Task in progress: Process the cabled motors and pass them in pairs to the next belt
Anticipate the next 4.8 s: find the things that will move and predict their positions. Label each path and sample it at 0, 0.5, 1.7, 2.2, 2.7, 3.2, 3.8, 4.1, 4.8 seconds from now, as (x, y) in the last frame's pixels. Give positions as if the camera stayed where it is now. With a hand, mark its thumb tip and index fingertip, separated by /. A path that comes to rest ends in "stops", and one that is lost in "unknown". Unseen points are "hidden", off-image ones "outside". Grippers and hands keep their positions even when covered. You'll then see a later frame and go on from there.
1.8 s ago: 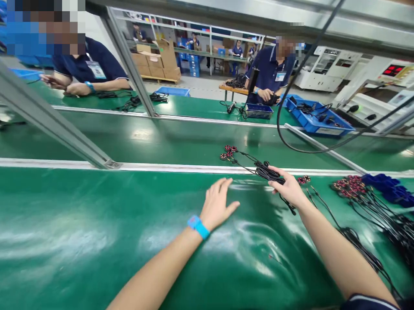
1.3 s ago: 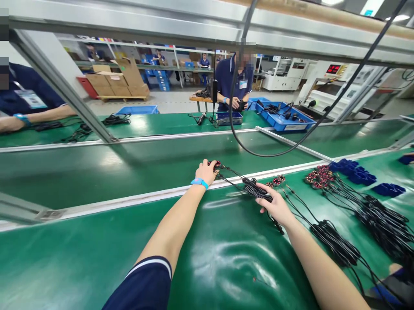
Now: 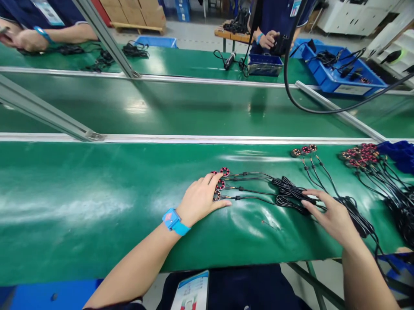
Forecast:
copper-wound motor with black cable: (217, 195) (215, 195) (213, 200) (217, 211) (213, 221) stops
red motor with black cable: (221, 184) (219, 185) (219, 186) (219, 186) (220, 187) (217, 200) (216, 204) stops
red motor with black cable: (215, 175) (217, 177) (217, 176) (217, 176) (217, 176) (217, 176) (217, 176) (218, 177) (219, 187)
left hand: (230, 202)/(223, 174) (215, 178)/(220, 176) (214, 203)/(213, 197) (217, 212)/(218, 205) (216, 199)/(219, 190) (219, 206)/(217, 198) (220, 207)/(217, 201) (219, 184)/(218, 175) (221, 191)/(220, 190)
right hand: (304, 202)/(303, 194) (312, 206)/(316, 199) (227, 206)/(221, 195) (228, 203)/(223, 202) (233, 197)/(226, 185) (227, 203)/(227, 202) (239, 192)/(228, 181) (232, 190)/(225, 176) (231, 184)/(225, 176)

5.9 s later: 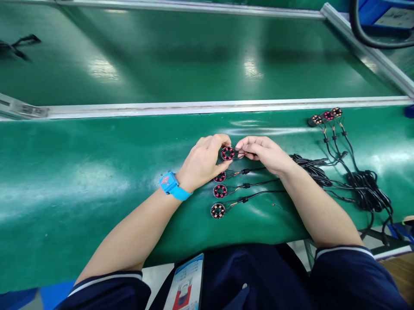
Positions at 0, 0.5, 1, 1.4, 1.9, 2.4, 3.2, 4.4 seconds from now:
copper-wound motor with black cable: (218, 211) (218, 211) (218, 211) (218, 211) (218, 211) (218, 211) (228, 187) (243, 174)
red motor with black cable: (220, 191) (220, 191) (220, 191) (220, 191) (220, 191) (220, 191) (232, 175) (247, 162)
red motor with black cable: (220, 177) (220, 177) (220, 177) (220, 177) (220, 177) (221, 177) hidden (251, 151)
red motor with black cable: (228, 153) (222, 159) (220, 157) (226, 160) (224, 159) (223, 158) (235, 149) (255, 141)
left hand: (228, 158)/(229, 146) (232, 161)/(228, 157) (233, 157)/(231, 154) (231, 155)/(229, 154) (225, 175)/(220, 172) (222, 174)/(219, 170) (244, 197)/(243, 152) (251, 168)/(250, 157)
right hand: (243, 148)/(238, 151) (278, 155)/(271, 139) (302, 154)/(298, 141) (317, 168)/(308, 156) (324, 179)/(317, 171) (322, 176)/(315, 161) (318, 198)/(316, 175) (338, 190)/(339, 188)

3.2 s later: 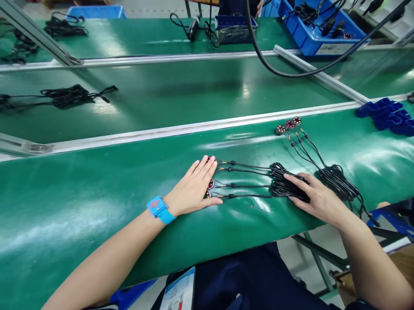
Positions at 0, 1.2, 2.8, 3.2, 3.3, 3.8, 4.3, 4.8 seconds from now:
copper-wound motor with black cable: (208, 195) (221, 182) (222, 177) stops
red motor with black cable: (211, 183) (224, 170) (227, 167) stops
red motor with black cable: (213, 160) (231, 152) (233, 149) stops
red motor with black cable: hidden hidden (17, 94) (29, 92) (26, 92) (40, 91) (55, 95) (155, 108)
copper-wound motor with black cable: hidden hidden (21, 84) (32, 82) (28, 82) (44, 83) (66, 87) (160, 101)
left hand: (223, 202)/(218, 162) (226, 174)/(227, 165) (237, 238)/(224, 231) unknown
right hand: (293, 195)/(286, 174) (309, 185)/(309, 183) (168, 111)/(164, 97) (155, 92)/(158, 90) (157, 101)/(159, 100) (148, 107)/(145, 100) (162, 112)/(160, 101) (231, 118)/(233, 110)

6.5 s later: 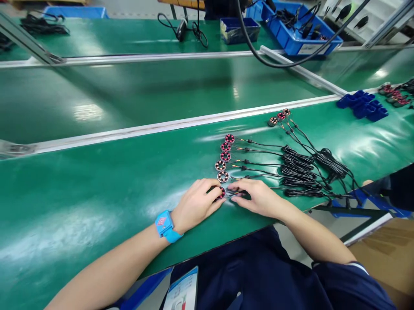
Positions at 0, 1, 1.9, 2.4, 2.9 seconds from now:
left hand: (224, 198)/(220, 196) (226, 187)/(227, 182) (223, 184)/(228, 182) (220, 194)/(218, 192) (235, 252)/(227, 243)
right hand: (231, 200)/(226, 191) (236, 184)/(228, 173) (237, 170)/(233, 168) (286, 182)/(285, 177) outside

